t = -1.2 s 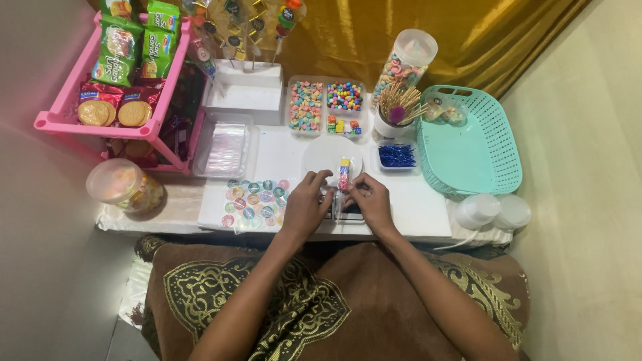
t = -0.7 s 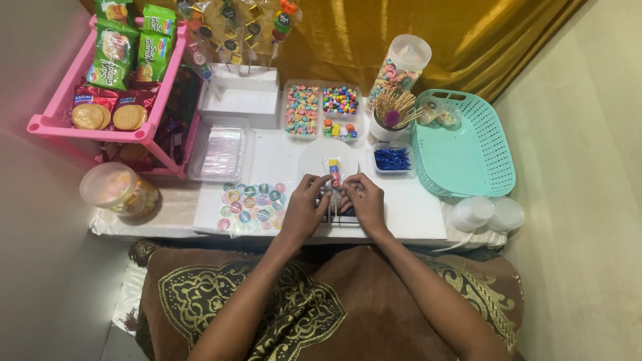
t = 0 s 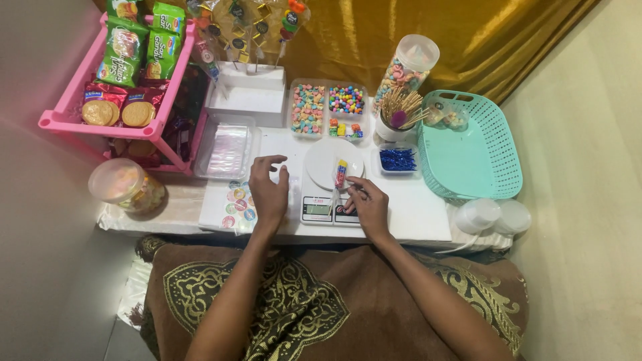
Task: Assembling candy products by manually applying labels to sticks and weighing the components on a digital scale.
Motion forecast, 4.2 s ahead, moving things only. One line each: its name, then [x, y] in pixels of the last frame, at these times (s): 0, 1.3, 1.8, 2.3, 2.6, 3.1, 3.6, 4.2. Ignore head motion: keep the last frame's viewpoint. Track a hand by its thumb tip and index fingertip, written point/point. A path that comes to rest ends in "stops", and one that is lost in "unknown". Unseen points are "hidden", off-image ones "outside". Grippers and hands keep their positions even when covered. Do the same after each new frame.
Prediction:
wrapped colorful candy skewer: [339, 183] [339, 182] [339, 182] [339, 180] [339, 181] [334, 195] [328, 200] [327, 200]
round teal sticker: hidden hidden hidden [309, 182] [319, 181] [327, 187] stops
left hand: [283, 169]/[286, 160] [274, 195]/[277, 190] [273, 193]/[277, 189] [311, 186]/[314, 182] [312, 182]/[316, 177] [324, 188]/[323, 186] stops
right hand: [351, 190]/[346, 177] [351, 189]/[348, 178] [351, 189]/[348, 178] [345, 193]/[342, 179] [335, 201]/[326, 189] [328, 212]/[322, 211] [329, 218]/[323, 216] [329, 218]/[323, 218]

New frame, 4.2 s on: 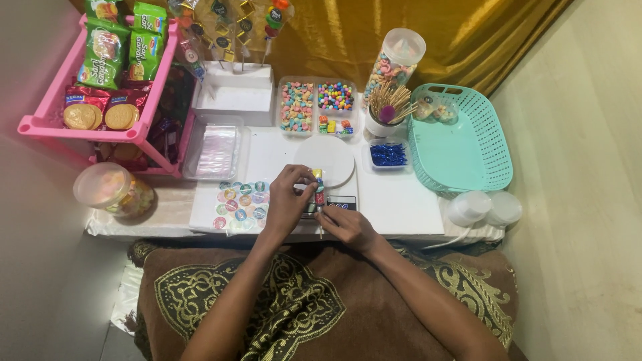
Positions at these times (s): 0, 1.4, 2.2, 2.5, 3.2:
wrapped colorful candy skewer: [319, 198] [319, 198] [319, 198] [320, 195] [326, 185]
round teal sticker: [319, 186] [317, 185] [317, 187] [318, 183] [323, 172]
left hand: [316, 184]/[315, 181] [319, 187]/[317, 180] [320, 186]/[319, 182] [321, 187]/[322, 176] [327, 196]/[328, 198]
right hand: [322, 216]/[316, 216] [321, 217]/[317, 216] [321, 217]/[318, 218] [318, 217]/[317, 216] [331, 210]/[327, 205]

